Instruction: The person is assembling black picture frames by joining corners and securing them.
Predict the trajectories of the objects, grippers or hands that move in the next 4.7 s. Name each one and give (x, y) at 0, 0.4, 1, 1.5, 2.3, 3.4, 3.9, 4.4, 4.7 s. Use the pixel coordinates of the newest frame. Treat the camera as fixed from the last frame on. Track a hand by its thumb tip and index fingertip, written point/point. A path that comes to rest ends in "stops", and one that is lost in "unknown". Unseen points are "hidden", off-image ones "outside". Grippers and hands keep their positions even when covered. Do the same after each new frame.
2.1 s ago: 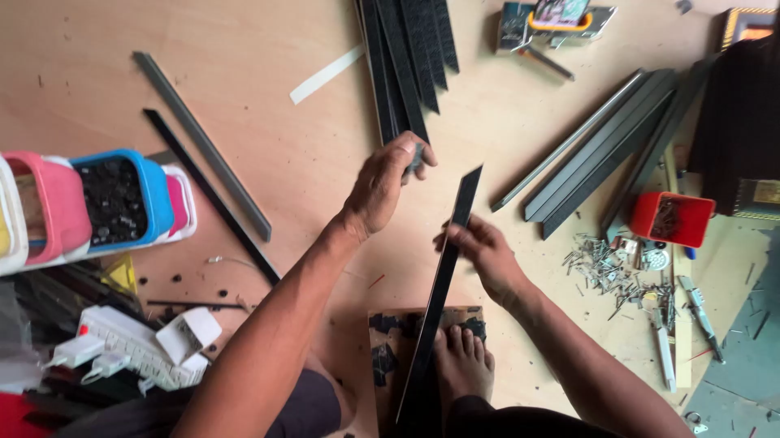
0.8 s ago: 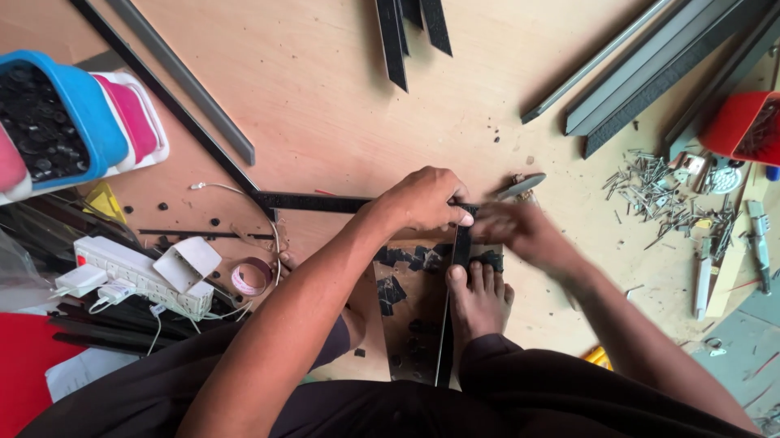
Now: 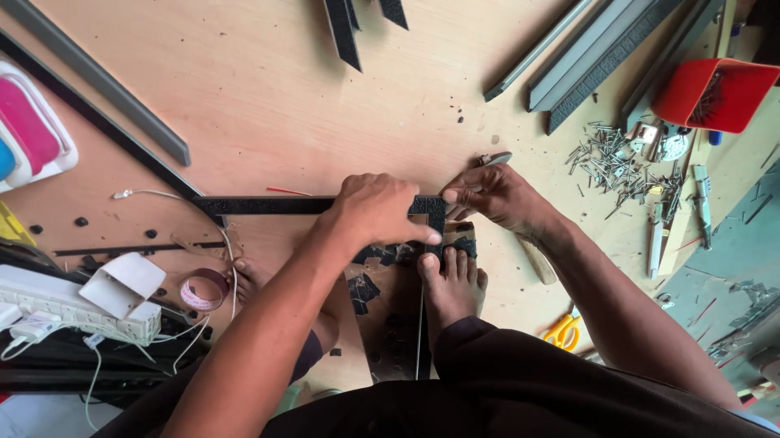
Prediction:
long black frame strip: (427, 304) (421, 303) (423, 305) (425, 309) (415, 311) (416, 305) (411, 311) (418, 316) (421, 307)
short black frame strip: (319, 206) (320, 200) (319, 201) (316, 205) (321, 200) (331, 187) (331, 193) (328, 208) (317, 211)
left hand: (436, 245)/(398, 212) (455, 216)/(403, 216) (455, 215)/(404, 221) (455, 214)/(402, 224) (447, 214)/(407, 206) (455, 204)/(412, 206) (448, 206)/(411, 202) (448, 215)/(413, 213) (450, 218)/(403, 228)
right hand: (446, 196)/(443, 206) (449, 193)/(445, 201) (526, 136)/(516, 136) (711, 89)/(718, 82) (602, 146)/(618, 125) (439, 245)/(446, 231) (497, 207)/(499, 194) (725, 118)/(741, 96) (733, 123)/(728, 109)

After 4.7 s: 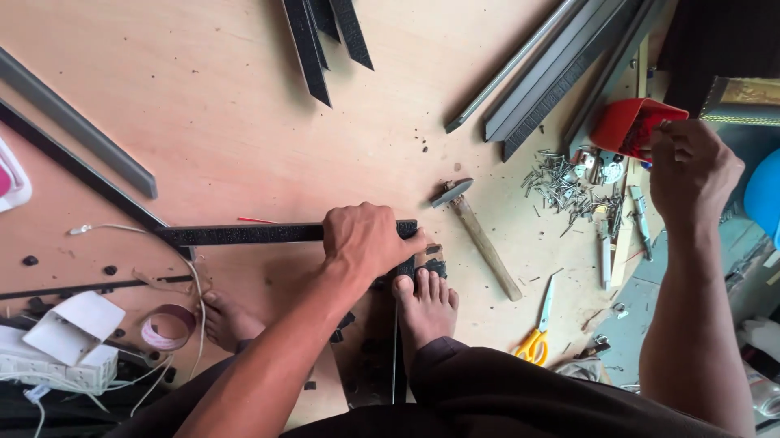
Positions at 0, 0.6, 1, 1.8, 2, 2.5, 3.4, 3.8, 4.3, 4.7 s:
long black frame strip: (400, 326) (398, 340) (395, 339) (393, 343) (394, 343) (394, 340) (387, 339) (390, 342) (390, 349) (389, 349)
wooden-handled hammer: (480, 238) (480, 238) (480, 238) (480, 238) (480, 238) (480, 238) hidden hidden (526, 178) (526, 208)
left hand: (424, 236)/(378, 247) (424, 234)/(386, 241) (425, 237)/(382, 249) (431, 250)/(385, 248) (433, 243)/(388, 243) (432, 241)/(385, 250) (436, 235)/(388, 252) (430, 238)/(392, 255) (436, 246)/(393, 260) (447, 255)/(408, 251)
right hand: (666, 146)/(662, 134) (643, 131)/(636, 103) (428, 193)/(419, 195) (409, 210)/(402, 208) (408, 209)/(395, 202) (430, 221)/(424, 193) unknown

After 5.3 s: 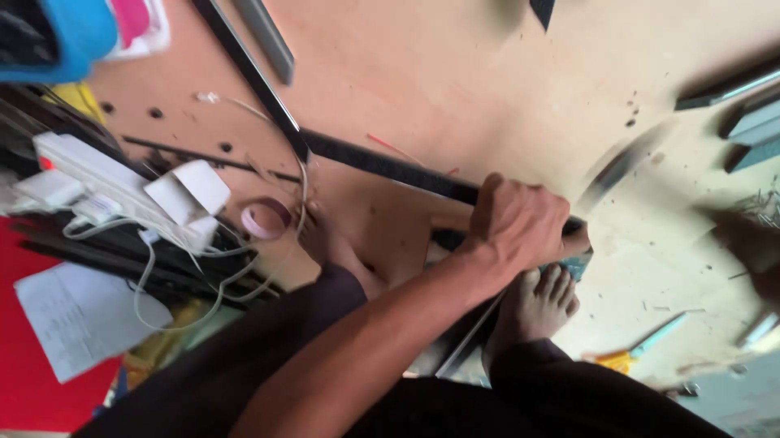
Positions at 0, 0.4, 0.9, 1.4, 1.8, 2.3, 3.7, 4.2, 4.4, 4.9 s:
long black frame strip: (475, 331) (497, 327) (537, 207) outside outside outside outside outside outside hidden
short black frame strip: (436, 184) (477, 183) outside hidden hidden hidden hidden hidden hidden hidden
wooden-handled hammer: (664, 201) (668, 212) (604, 261) (599, 247) (611, 244) (617, 253) (670, 215) hidden hidden hidden
left hand: (583, 243)/(528, 239) (603, 234)/(565, 234) outside (504, 52)/outside (318, 76)/(258, 33) outside outside outside outside outside
right hand: (697, 259)/(690, 232) (665, 255)/(675, 240) (583, 285)/(604, 259) (579, 271)/(602, 245) (591, 264)/(614, 239) (502, 272)/(518, 262) unknown

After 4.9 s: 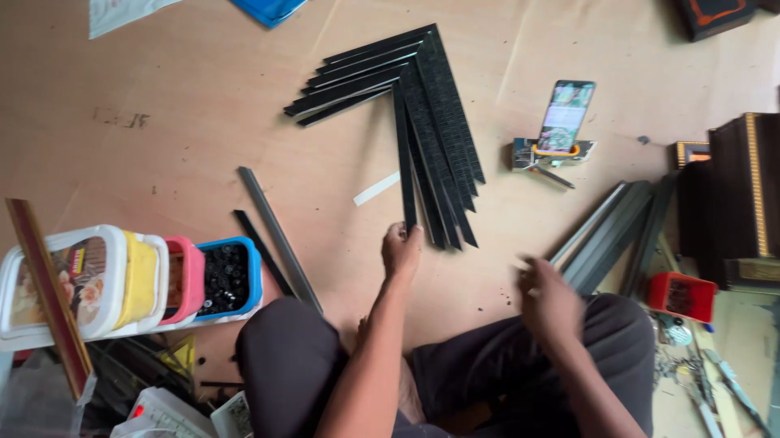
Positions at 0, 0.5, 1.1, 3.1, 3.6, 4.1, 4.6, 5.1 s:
long black frame strip: (405, 158) (302, 213) (283, 244) (173, 267) (334, 241) (335, 233) (335, 224) (341, 223)
short black frame strip: (346, 101) (312, 115) (328, 117) hidden (229, 231) (226, 226) (212, 221) (221, 218)
L-shaped black frame half: (441, 164) (430, 153) (439, 155) (389, 318) (335, 284) (330, 288) (319, 296) (318, 296)
left hand: (416, 228)/(410, 227) (243, 271)/(256, 257) (228, 287)/(225, 278) (416, 164)/(425, 108) (499, 273)/(523, 267) (500, 255)/(515, 251) (510, 254)/(513, 252) (511, 259)/(517, 254)
right hand: (528, 283)/(535, 258) (462, 226)/(476, 224) (449, 229)/(466, 224) (492, 312)/(495, 299) (522, 288)/(523, 280) (516, 273)/(511, 274) stops

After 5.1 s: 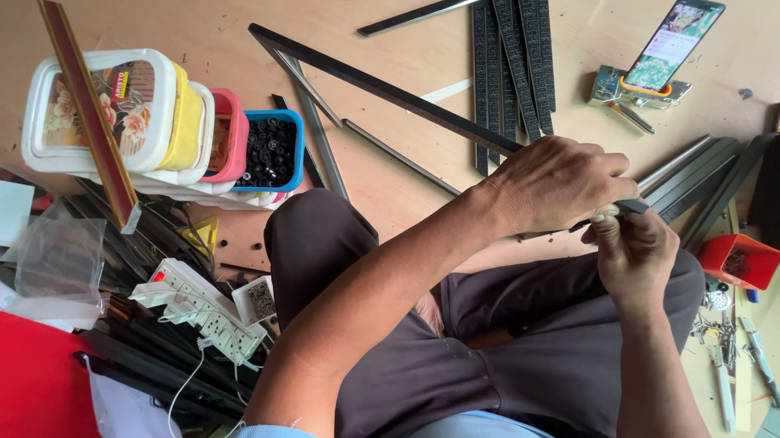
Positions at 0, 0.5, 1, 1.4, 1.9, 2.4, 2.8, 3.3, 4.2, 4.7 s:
short black frame strip: (297, 77) (297, 73) (295, 78) (300, 81) (298, 79) (304, 76) (331, 78) (343, 66) (339, 72) (333, 72)
L-shaped black frame half: (433, 178) (431, 178) (429, 179) (431, 182) (431, 181) (425, 177) (446, 180) (451, 174) (448, 181) (451, 183)
left hand: (612, 196)/(620, 192) (612, 199)/(623, 193) (614, 197)/(624, 187) (614, 200)/(629, 191) (616, 201)/(623, 193) (607, 200)/(626, 197) (611, 201)/(622, 194) (616, 208)/(628, 195) (599, 233)/(604, 174) (629, 230)/(567, 188)
right hand: (596, 213)/(598, 213) (594, 214)/(595, 215) (593, 213)/(594, 213) (594, 212)/(595, 212) (595, 213)/(595, 214) (628, 222)/(603, 211) (649, 210)/(611, 203) (656, 209)/(614, 206) (646, 193)/(622, 195) (641, 195)/(618, 192)

